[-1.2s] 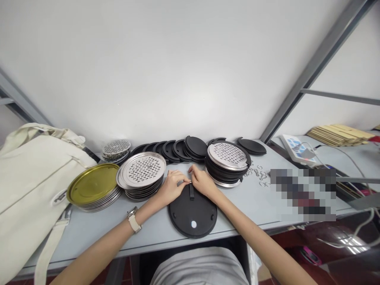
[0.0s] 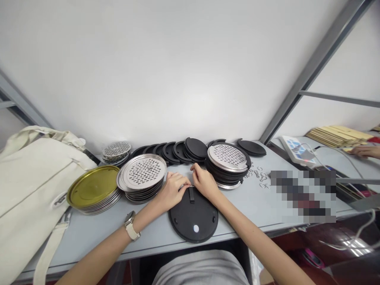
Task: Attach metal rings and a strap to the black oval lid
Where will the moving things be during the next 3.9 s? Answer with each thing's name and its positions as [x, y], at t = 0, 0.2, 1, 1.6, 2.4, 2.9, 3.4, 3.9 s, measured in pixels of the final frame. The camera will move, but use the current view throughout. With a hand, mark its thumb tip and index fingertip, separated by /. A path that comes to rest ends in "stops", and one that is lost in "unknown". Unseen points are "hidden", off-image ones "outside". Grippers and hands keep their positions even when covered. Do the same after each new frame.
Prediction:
right hand: [195, 172]/[190, 171] [194, 172]/[190, 171] [192, 176]/[187, 175] [193, 178]/[192, 184] [193, 178]/[189, 179] stops

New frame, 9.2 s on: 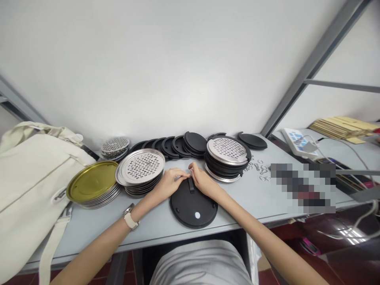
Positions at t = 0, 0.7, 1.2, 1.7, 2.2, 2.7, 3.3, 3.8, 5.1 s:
left hand: [186, 177]/[192, 177] [191, 174]/[189, 177] [192, 175]/[187, 181] [193, 177]/[188, 180] [193, 177]/[188, 180] [193, 177]/[188, 180] [194, 177]/[188, 179] [193, 178]/[187, 181] [189, 175]/[185, 180]

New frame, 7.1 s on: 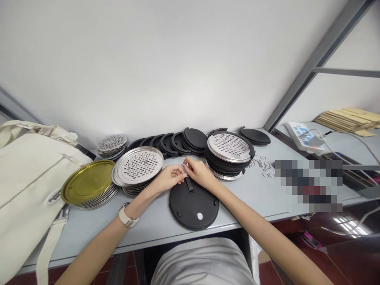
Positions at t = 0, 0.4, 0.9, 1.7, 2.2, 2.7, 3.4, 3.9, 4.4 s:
left hand: [190, 177]/[185, 178] [191, 176]/[185, 179] [191, 177]/[185, 179] [191, 177]/[185, 179] [191, 177]/[184, 179] [188, 176]/[184, 178] stops
right hand: [184, 166]/[183, 167] [185, 166]/[183, 167] [185, 166]/[183, 166] [190, 171]/[184, 170] [189, 171]/[184, 171] [190, 170]/[185, 172] [187, 168]/[181, 168] stops

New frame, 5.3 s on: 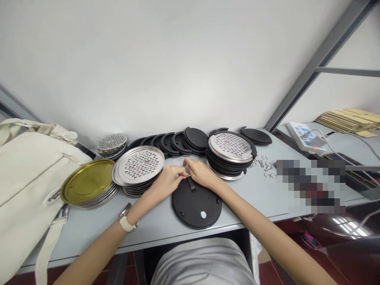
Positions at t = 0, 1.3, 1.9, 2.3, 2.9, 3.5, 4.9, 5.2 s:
right hand: [190, 167]/[183, 166] [190, 169]/[183, 168] [188, 163]/[187, 166] [196, 179]/[186, 174] [201, 185]/[190, 174] [202, 183]/[194, 172] [204, 187]/[192, 176] [203, 186]/[192, 175]

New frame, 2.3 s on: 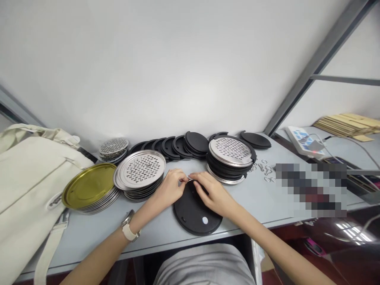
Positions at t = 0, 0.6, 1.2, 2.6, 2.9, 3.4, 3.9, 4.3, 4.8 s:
right hand: [197, 183]/[188, 178] [202, 190]/[191, 178] [204, 187]/[195, 176] [205, 191]/[193, 180] [205, 190]/[194, 179] [205, 190]/[195, 178] [205, 189]/[196, 174] [205, 189]/[198, 171] [205, 190]/[198, 169]

